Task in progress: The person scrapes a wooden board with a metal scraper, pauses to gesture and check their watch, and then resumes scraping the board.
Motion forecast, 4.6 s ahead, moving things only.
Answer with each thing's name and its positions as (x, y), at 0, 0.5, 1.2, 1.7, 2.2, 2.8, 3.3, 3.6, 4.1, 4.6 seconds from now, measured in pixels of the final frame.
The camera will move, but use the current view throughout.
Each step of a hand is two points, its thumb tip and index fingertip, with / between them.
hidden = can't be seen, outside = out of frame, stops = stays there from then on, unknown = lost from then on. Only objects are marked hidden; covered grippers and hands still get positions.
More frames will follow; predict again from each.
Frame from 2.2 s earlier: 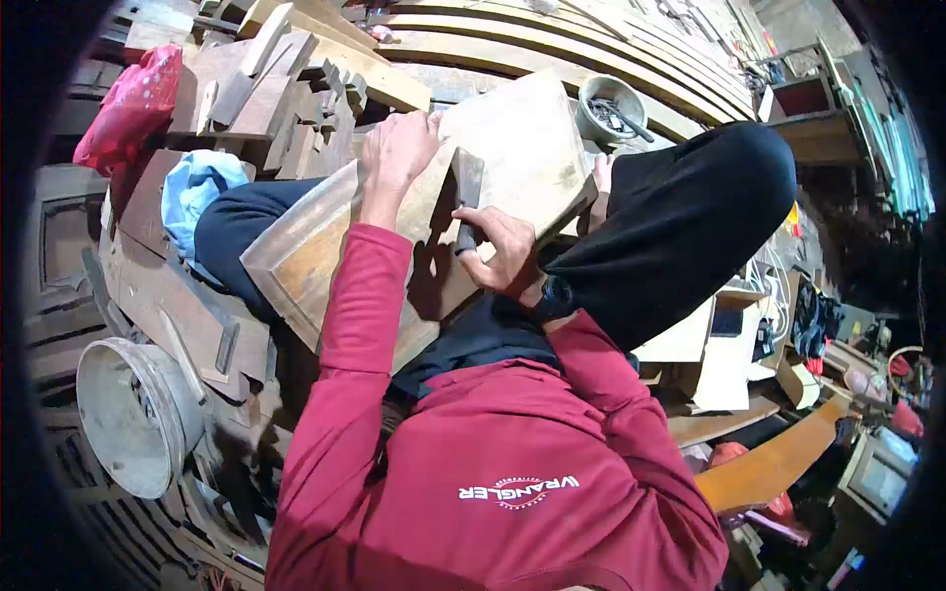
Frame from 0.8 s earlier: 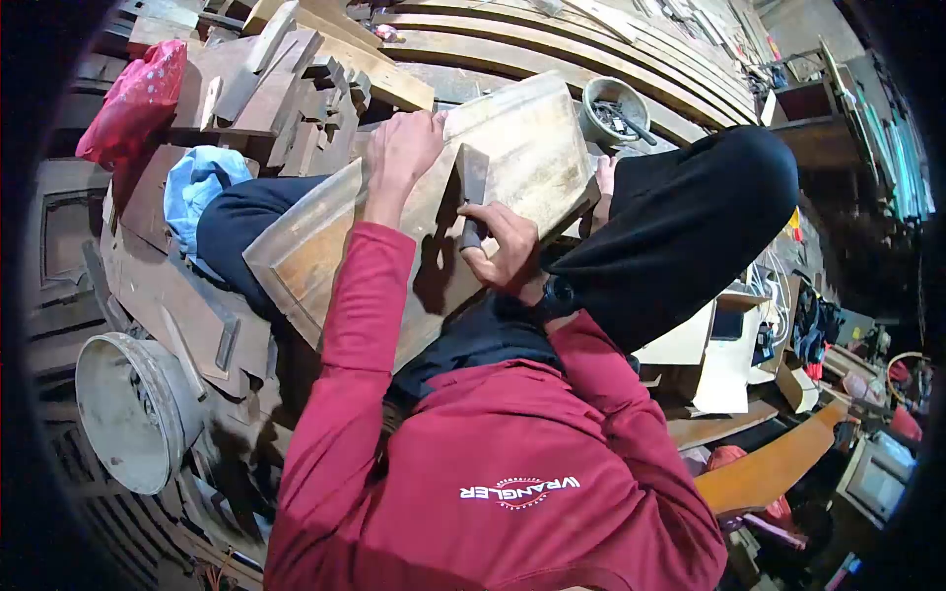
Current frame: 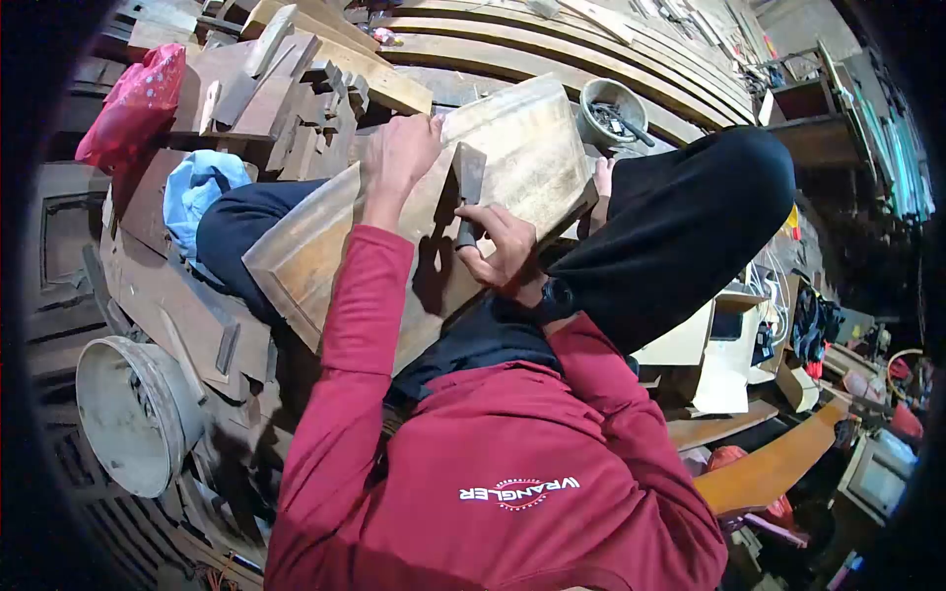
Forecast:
metal scraper with dark handle: (469, 192) (470, 190) (469, 175) (469, 177) (476, 180) (472, 171) (474, 181) (473, 176) (477, 183) (480, 186)

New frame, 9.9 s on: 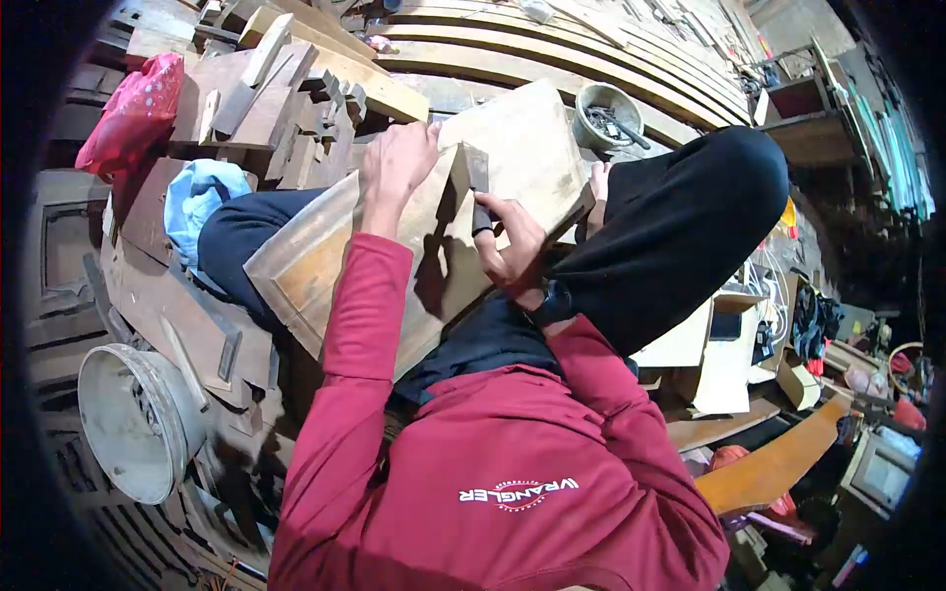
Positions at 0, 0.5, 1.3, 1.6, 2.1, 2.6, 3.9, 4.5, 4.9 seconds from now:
left hand: (436, 124)/(419, 141) (437, 125)/(419, 140) (437, 125)/(420, 139) (464, 117)/(457, 109) (731, 467)/(748, 448) (700, 513)/(741, 470) unknown
right hand: (482, 229)/(481, 192) (481, 227)/(478, 192) (479, 234)/(476, 198) (466, 234)/(466, 198) (466, 242)/(460, 208) (468, 244)/(465, 209) (472, 239)/(462, 209) (481, 224)/(471, 195) (477, 232)/(472, 199)

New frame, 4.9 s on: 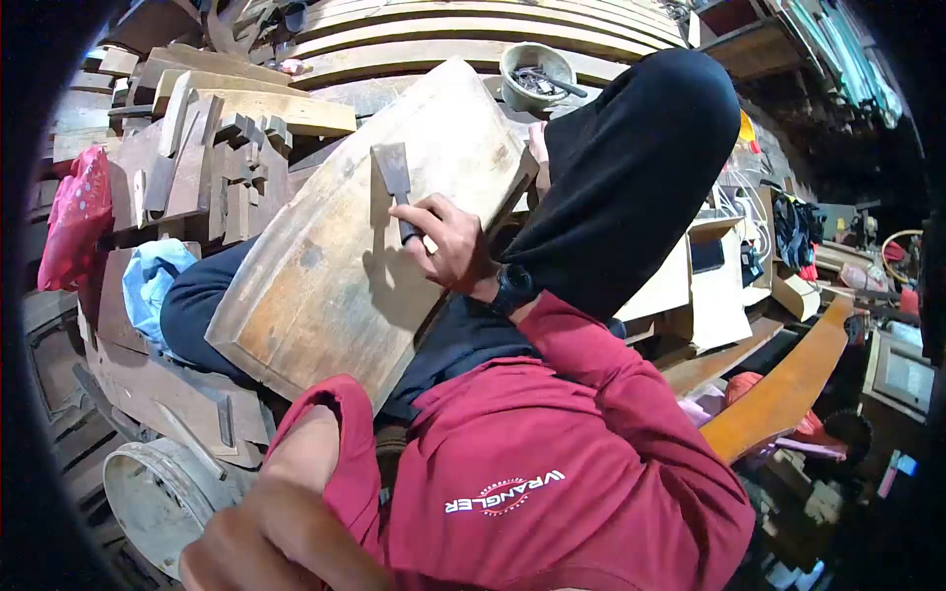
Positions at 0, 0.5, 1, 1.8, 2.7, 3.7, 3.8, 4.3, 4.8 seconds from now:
metal scraper with dark handle: (398, 189) (408, 194) (415, 173) (414, 183) (412, 167) (414, 169) (413, 163) stops
right hand: (412, 237)/(395, 207) (417, 243)/(400, 216) (418, 223)/(406, 194) (419, 224)/(405, 197) (421, 220)/(405, 195) (425, 215)/(409, 190) (426, 214)/(409, 191) (422, 220)/(406, 194) (425, 212)/(405, 187)

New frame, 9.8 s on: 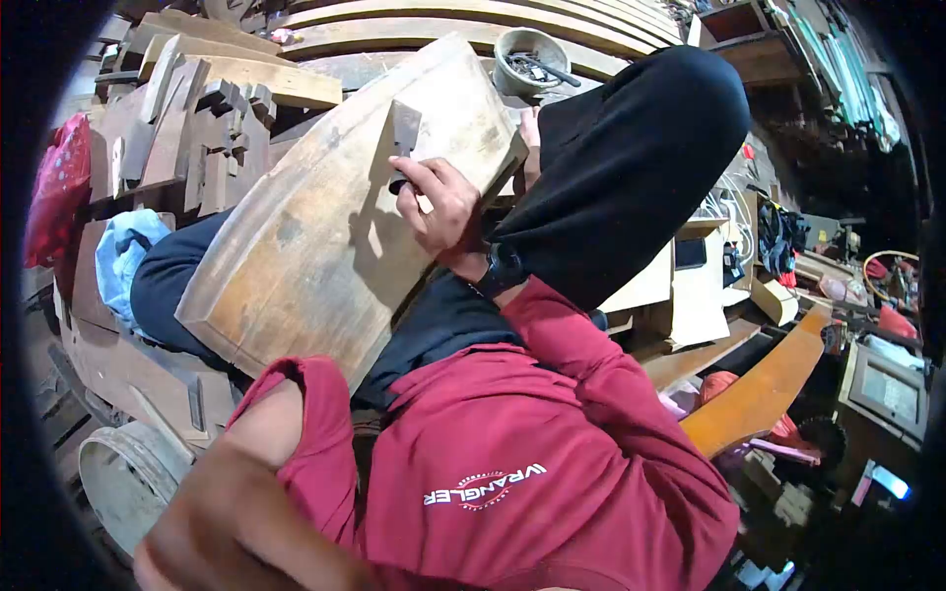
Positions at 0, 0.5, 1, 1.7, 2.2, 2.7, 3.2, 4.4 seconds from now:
right hand: (408, 186)/(396, 160) (409, 188)/(398, 160) (411, 187)/(398, 163) (404, 190)/(391, 167) (410, 193)/(394, 162) (411, 186)/(400, 154) (407, 199)/(401, 170) (396, 207)/(392, 181)

